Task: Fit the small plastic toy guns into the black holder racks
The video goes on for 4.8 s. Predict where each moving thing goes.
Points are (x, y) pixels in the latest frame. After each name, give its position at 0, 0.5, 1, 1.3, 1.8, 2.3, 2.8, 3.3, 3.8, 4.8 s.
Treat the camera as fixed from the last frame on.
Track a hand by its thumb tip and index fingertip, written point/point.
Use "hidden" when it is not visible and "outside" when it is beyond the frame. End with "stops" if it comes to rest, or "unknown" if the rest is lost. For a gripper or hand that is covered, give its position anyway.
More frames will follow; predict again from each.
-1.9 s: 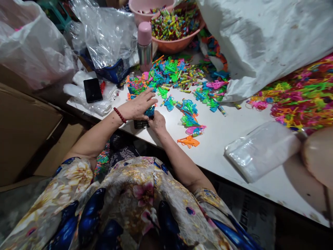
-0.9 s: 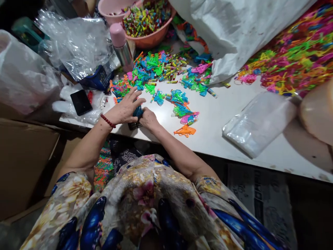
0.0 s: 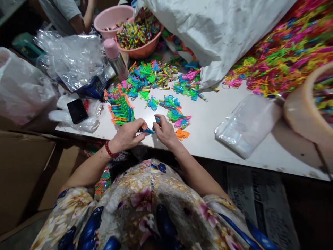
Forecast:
blue toy gun: (148, 131) (155, 135) (154, 139) (153, 140) (152, 141) (153, 140) (152, 140) (148, 140) (148, 120) (134, 117)
left hand: (147, 134)/(146, 129) (158, 131)/(151, 130) (156, 132)/(149, 131) (155, 133)/(149, 132) (154, 131)/(148, 133) (154, 131)/(147, 133) (152, 133)/(146, 133) (149, 132)/(144, 133) (135, 120)/(134, 103) (136, 121)/(138, 107)
right hand: (154, 123)/(152, 119) (162, 134)/(159, 129) (159, 137)/(154, 132) (158, 137)/(155, 134) (155, 139)/(153, 137) (155, 139)/(153, 136) (155, 139)/(154, 136) (151, 140)/(149, 138) (146, 125)/(144, 124) (137, 123)/(135, 122)

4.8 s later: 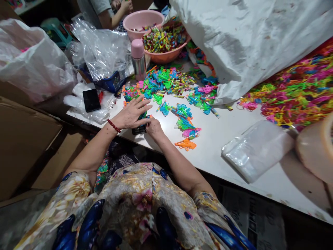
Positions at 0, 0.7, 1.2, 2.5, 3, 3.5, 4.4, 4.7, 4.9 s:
left hand: (148, 121)/(152, 108) (144, 122)/(150, 108) (142, 121)/(153, 109) (112, 95)/(118, 90) (120, 87)/(138, 89) unknown
right hand: (145, 123)/(144, 122) (145, 121)/(144, 120) (142, 121)/(141, 119) (134, 119)/(149, 98) (133, 107)/(144, 95) (137, 109)/(143, 101) (171, 121)/(171, 116) (176, 127)/(179, 127) (174, 131)/(177, 133)

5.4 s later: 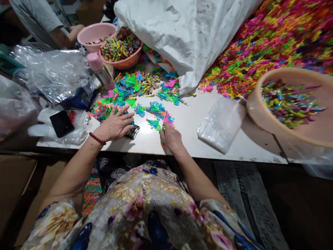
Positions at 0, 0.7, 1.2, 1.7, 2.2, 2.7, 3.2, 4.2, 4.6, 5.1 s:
black holder rack filled with toy guns: (112, 117) (113, 117) (113, 117) (111, 117) (113, 118) (115, 121) (119, 122) (108, 122) stops
pink toy gun: (168, 121) (170, 115) (170, 115) (150, 120) (161, 116) (179, 112) stops
left hand: (132, 126)/(135, 123) (141, 135)/(144, 127) (127, 127)/(130, 116) (126, 128)/(130, 116) (131, 140)/(135, 135) (128, 143)/(131, 145) (139, 146)/(140, 139) (121, 141)/(121, 139) stops
right hand: (161, 131)/(162, 127) (166, 126)/(169, 126) (171, 122)/(171, 122) (147, 130)/(151, 131) (158, 122)/(158, 123) (140, 131)/(138, 124) (146, 126)/(143, 127) (153, 125)/(150, 124) stops

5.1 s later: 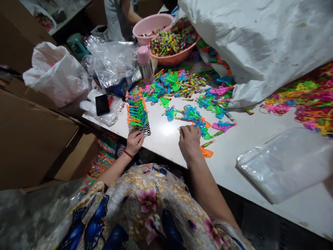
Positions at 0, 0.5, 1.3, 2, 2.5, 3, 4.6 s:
black holder rack filled with toy guns: (137, 115) (147, 112) (153, 115) (148, 112) stops
left hand: (144, 135)/(145, 134) (164, 141)/(161, 130) (155, 135)/(158, 135) (127, 101)/(143, 102) (134, 102)/(143, 103) (128, 106)/(130, 98) (134, 80)/(139, 89)
right hand: (181, 131)/(178, 129) (181, 131)/(178, 130) (161, 130)/(162, 131) (145, 114)/(145, 112) (141, 110)/(142, 111) (170, 111)/(169, 104) (156, 108)/(158, 103)

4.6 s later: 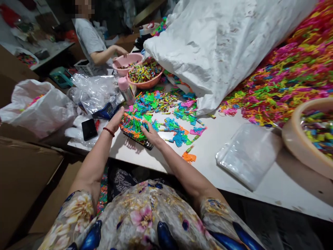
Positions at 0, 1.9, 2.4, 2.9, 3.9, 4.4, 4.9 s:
black holder rack filled with toy guns: (135, 130) (132, 131) (129, 131) stops
left hand: (118, 104)/(123, 110) (113, 116)/(124, 115) unknown
right hand: (140, 124)/(142, 120) (141, 131)/(137, 130) (138, 132)/(134, 129) (148, 140)/(148, 134) (136, 142)/(140, 140) (139, 141)/(141, 129) (133, 140)/(135, 129)

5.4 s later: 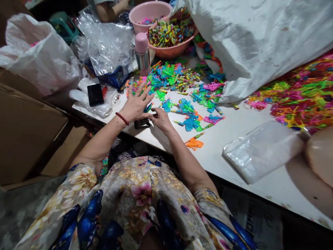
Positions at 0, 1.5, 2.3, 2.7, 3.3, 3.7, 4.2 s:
green toy gun: hidden (176, 116) (155, 111) (152, 113) stops
left hand: (154, 116)/(157, 96) (159, 128)/(159, 124) (146, 111)/(155, 104) (146, 110)/(154, 105) (145, 110)/(153, 105) (145, 109)/(153, 105) (150, 120)/(157, 104)
right hand: (147, 116)/(148, 111) (175, 121)/(176, 121) (150, 115)/(149, 112) (150, 117)/(148, 114) (150, 118)/(147, 117) (150, 118)/(147, 118) (146, 118)/(147, 118)

